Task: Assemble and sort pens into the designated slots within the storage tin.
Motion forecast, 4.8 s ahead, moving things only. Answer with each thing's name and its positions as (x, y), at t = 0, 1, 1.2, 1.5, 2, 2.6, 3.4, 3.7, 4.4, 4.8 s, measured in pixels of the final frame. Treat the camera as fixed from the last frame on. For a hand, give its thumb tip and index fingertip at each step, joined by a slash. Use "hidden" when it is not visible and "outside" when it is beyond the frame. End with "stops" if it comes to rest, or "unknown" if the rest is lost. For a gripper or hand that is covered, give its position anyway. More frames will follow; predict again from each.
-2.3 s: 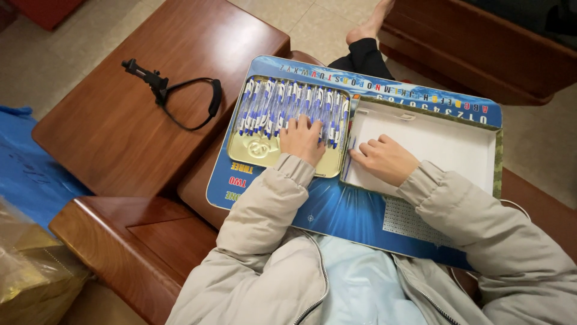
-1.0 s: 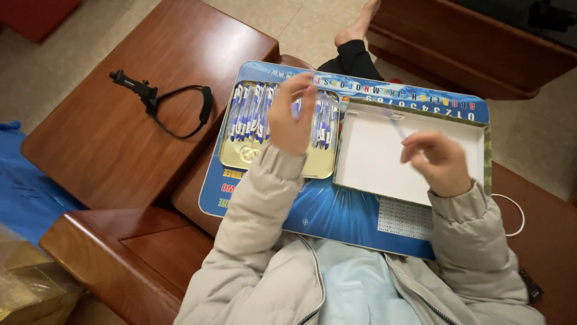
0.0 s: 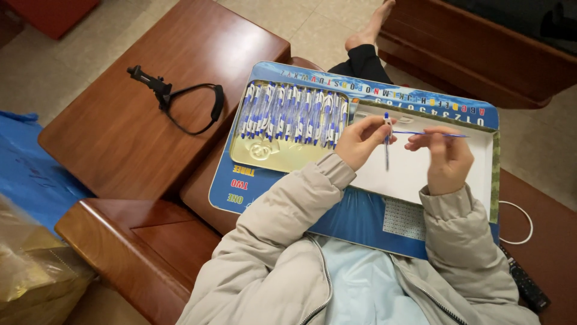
thin blue ink refill: (429, 134) (431, 137) (438, 135) (441, 135) (536, 128) (455, 195) (456, 193) (459, 188) (461, 155) (462, 128)
clear pen barrel with white clip: (387, 141) (398, 141) (392, 138) (393, 149) (386, 149) (358, 132) (348, 114) (364, 127) (411, 140) (420, 133)
blue pen plunger: (387, 116) (395, 129) (393, 118) (413, 130) (477, 127) (459, 218) (458, 213) (467, 216) stops
left hand: (388, 128)/(394, 122) (399, 144)/(396, 126) (395, 138)/(390, 122) (403, 149)/(399, 132) (393, 144)/(393, 131) (364, 115)/(361, 105) (350, 106)/(352, 98) (365, 117)/(364, 104) (382, 133)/(387, 133) (394, 153)/(401, 154)
right hand: (436, 130)/(425, 130) (415, 131)/(404, 135) (429, 126)/(411, 124) (417, 132)/(414, 122) (493, 115)/(487, 113) (453, 213)/(451, 207) (460, 215)/(458, 213) (457, 208)/(454, 205) (441, 154)/(435, 147) (429, 128)/(427, 124)

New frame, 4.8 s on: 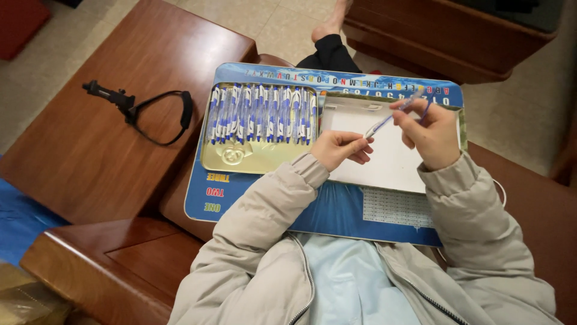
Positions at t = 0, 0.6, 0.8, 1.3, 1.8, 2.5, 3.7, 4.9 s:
thin blue ink refill: (426, 110) (508, 77) (435, 90) (369, 107) (344, 96) (446, 98) (472, 106) (381, 124)
clear pen barrel with white clip: (388, 119) (476, 66) (399, 86) (357, 108) (360, 104) (366, 96) stops
blue ink refill with spring: hidden (332, 101) (329, 72) (319, 66) (335, 74) (328, 146) hidden hidden
left hand: (366, 142)/(373, 142) (340, 116)/(348, 115) (325, 105)/(332, 103) (317, 103)/(325, 99) (325, 109)/(329, 107) (333, 167)/(325, 175) (350, 176)/(326, 170) (359, 141)/(359, 140)
right hand: (395, 114)/(392, 110) (476, 77)/(468, 61) (415, 103)/(406, 98) (366, 111)/(367, 111) (353, 98)/(359, 98) (433, 107)/(440, 117) (459, 112)/(472, 102) unknown

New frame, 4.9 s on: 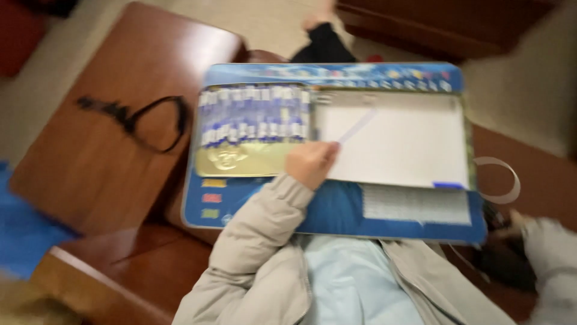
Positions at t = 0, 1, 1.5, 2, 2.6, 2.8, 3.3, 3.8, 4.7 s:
thin blue ink refill: (355, 129) (351, 134) (350, 137) (355, 141) (356, 137) (356, 137) (357, 136) (357, 136) (309, 124)
black remote control: (494, 219) (445, 221) (412, 222) (337, 266) (340, 267) (340, 270) (342, 272) (341, 276) (347, 269)
left hand: (336, 151)/(336, 149) (332, 156)/(331, 153) (333, 159)/(331, 157) (338, 161)/(334, 159) (338, 158)/(334, 157) (336, 156)/(335, 158) (338, 154)/(334, 157) (339, 157)/(336, 157) (311, 150)/(313, 138)

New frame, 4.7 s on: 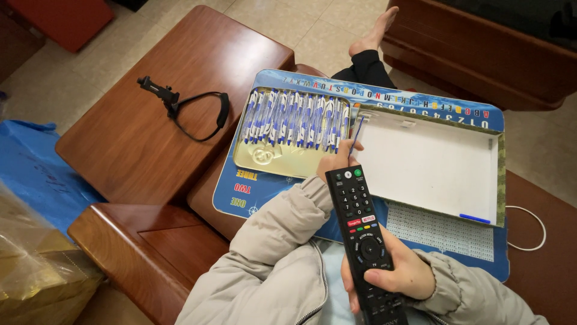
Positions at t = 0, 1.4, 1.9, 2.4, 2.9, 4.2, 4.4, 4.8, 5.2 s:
thin blue ink refill: (357, 135) (315, 129) (318, 131) (356, 144) (411, 162) (446, 160) (430, 158) (418, 168) (432, 160)
black remote control: (367, 246) hidden hidden outside stops
clear pen barrel with white clip: hidden hidden hidden (339, 100) (442, 143) (387, 152) (382, 150) (390, 146) (387, 144)
blue pen plunger: hidden hidden hidden hidden hidden (403, 131) (396, 121) (379, 119) (373, 115)
left hand: (351, 159)/(356, 149) (309, 140)/(298, 134) (309, 141)/(300, 139) (323, 122)/(320, 124) (406, 159)/(403, 147) (389, 145)/(388, 140) (382, 138)/(389, 130) (385, 137)/(389, 128) (380, 132)/(384, 123)

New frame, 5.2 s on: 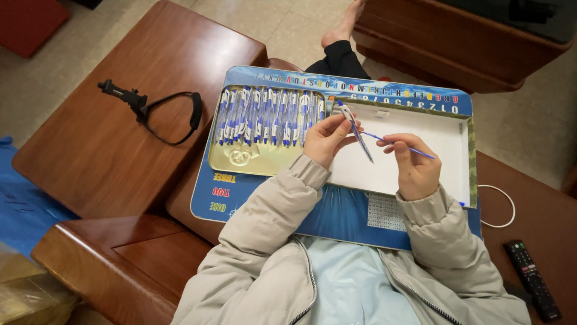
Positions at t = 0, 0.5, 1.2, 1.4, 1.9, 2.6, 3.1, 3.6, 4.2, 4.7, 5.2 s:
thin blue ink refill: (398, 145) (392, 150) (394, 149) (395, 148) (402, 147) (428, 153) (511, 139) (449, 188) (453, 187) (468, 154) (496, 97)
clear pen barrel with white clip: (356, 133) (361, 135) (365, 141) (363, 138) (371, 150) (374, 169) (326, 136) (329, 132) (332, 132) (375, 145) (453, 88)
blue pen plunger: (341, 104) (346, 108) (353, 113) (353, 116) (368, 133) (395, 157) (452, 125) (443, 195) (446, 200) stops
left hand: (349, 121)/(352, 112) (353, 126)/(357, 117) (360, 133)/(360, 123) (358, 135)/(355, 124) (371, 148)/(370, 134) (383, 172)/(383, 157) (328, 122)/(335, 128) (327, 117)/(337, 116) (331, 118)/(336, 114) (345, 130)/(348, 120) (356, 144)/(363, 143)
right hand: (397, 141)/(384, 139) (397, 144)/(395, 128) (382, 141)/(376, 135) (383, 140)/(377, 135) (388, 143)/(376, 144) (398, 146)/(389, 144) (471, 126)/(467, 122) (443, 196)/(442, 196) (442, 192)/(448, 193) (386, 165)/(381, 142) (441, 96)/(442, 89)

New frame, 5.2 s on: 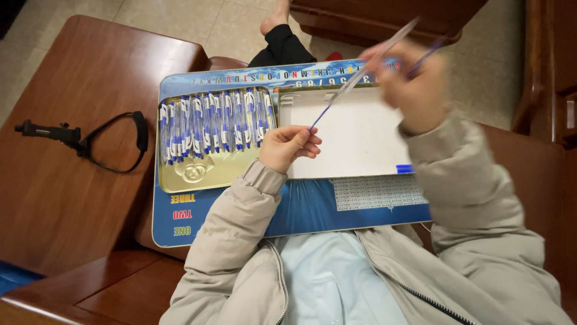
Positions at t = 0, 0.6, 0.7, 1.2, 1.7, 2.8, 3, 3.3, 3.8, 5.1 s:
thin blue ink refill: (422, 60) (336, 109) (329, 114) (314, 108) (328, 101) (326, 102) (322, 99) (318, 99) (326, 91) (421, 68)
clear pen barrel with white clip: (374, 60) (330, 98) (325, 103) (307, 118) (309, 113) (308, 115) (306, 111) (304, 112) (309, 108) (309, 108)
blue ink refill with spring: (324, 112) (265, 77) (266, 79) (269, 79) (273, 79) (275, 77) (277, 77) (282, 75) (291, 83) (287, 135)
left hand: (307, 131)/(315, 128) (268, 111)/(276, 107) (267, 111)/(276, 108) (267, 112)/(277, 109) (269, 113)/(279, 110) (269, 113)/(277, 110) (269, 113)/(278, 109) (270, 114)/(278, 110) (277, 114)/(282, 118) (318, 163)/(297, 160)
right hand: (371, 68)/(370, 61) (340, 119)/(329, 103) (331, 122)/(329, 113) (314, 119)/(317, 113) (327, 109)/(328, 105) (325, 112)/(329, 110) (322, 110)/(328, 106) (317, 109)/(326, 103) (313, 90)/(311, 97) (412, 84)/(414, 81)

